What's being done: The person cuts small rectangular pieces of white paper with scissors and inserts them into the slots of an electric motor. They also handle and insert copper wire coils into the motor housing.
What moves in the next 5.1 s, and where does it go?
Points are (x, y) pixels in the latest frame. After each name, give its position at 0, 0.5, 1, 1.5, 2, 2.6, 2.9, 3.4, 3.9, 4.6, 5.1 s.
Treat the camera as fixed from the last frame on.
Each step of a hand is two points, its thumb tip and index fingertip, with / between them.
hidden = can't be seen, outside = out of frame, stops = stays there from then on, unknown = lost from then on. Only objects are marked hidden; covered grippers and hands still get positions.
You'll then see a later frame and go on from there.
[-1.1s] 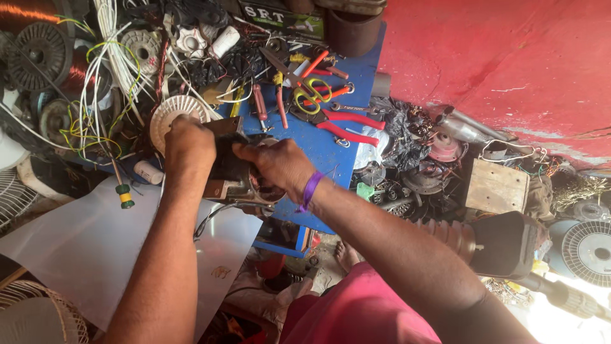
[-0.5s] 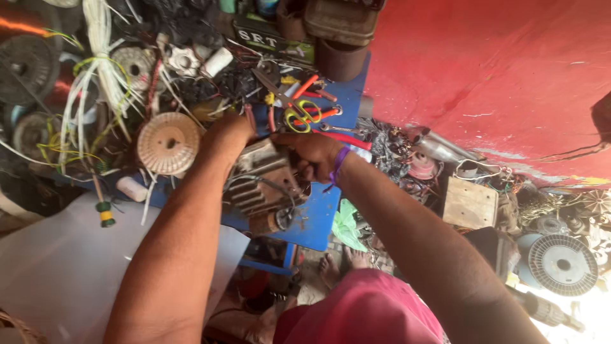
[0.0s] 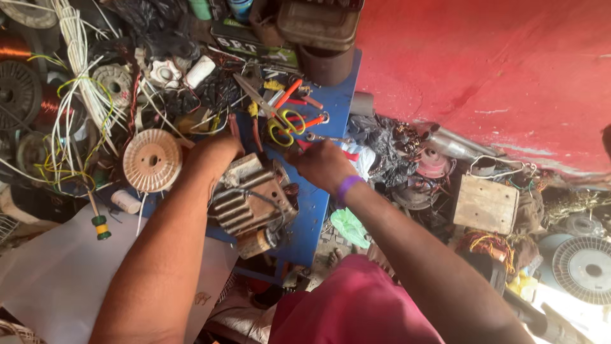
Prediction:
ribbed metal electric motor housing: (250, 199) (249, 198) (249, 198) (249, 198) (259, 207) (258, 205) (259, 204) (257, 206) (245, 215) (239, 217) (240, 221)
small white paper strip: hidden (292, 110) (329, 109) (334, 119) stops
left hand: (244, 140)/(237, 145) (297, 120)/(293, 133) (313, 125)/(305, 106) (210, 207)/(219, 213) (247, 219)/(250, 226) (245, 223)/(251, 226) (248, 213)/(260, 208) (249, 207)/(258, 187) (212, 229)/(225, 226) (201, 238)/(195, 238) (191, 247)/(186, 246)
right hand: (298, 164)/(290, 158) (311, 184)/(299, 177) (346, 104)/(345, 105) (296, 156)/(298, 154) (299, 205)/(303, 206) (298, 206)/(297, 204) (306, 206)/(292, 200) (303, 205)/(301, 203) (292, 191)/(286, 187) (291, 197)/(281, 189) (287, 193)/(280, 188)

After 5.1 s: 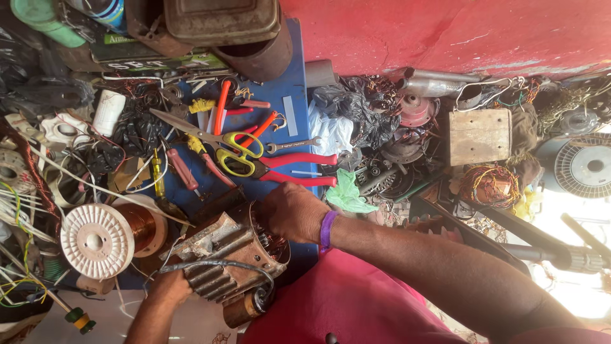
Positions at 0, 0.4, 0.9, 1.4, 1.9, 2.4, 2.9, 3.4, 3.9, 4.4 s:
ribbed metal electric motor housing: (229, 258) (224, 257) (224, 262) (226, 264) (234, 257) (261, 238) (277, 231) (281, 228) (293, 217) (304, 179)
left hand: (190, 286)/(184, 287) (194, 261)/(201, 262) (197, 265)/(205, 264) (207, 267)/(216, 264) (213, 248)/(219, 239) (231, 242)/(236, 227) (246, 239)/(257, 238) (250, 232)/(252, 227) (263, 227)/(267, 223) (259, 207)/(258, 202)
right hand: (268, 224)/(258, 218) (276, 227)/(263, 225) (277, 235)/(260, 225) (279, 232)/(264, 222) (273, 228)/(275, 218) (302, 218)/(296, 214) (297, 213)/(296, 206) (301, 209)/(298, 198) (309, 199)/(307, 194) (362, 149)/(340, 139)

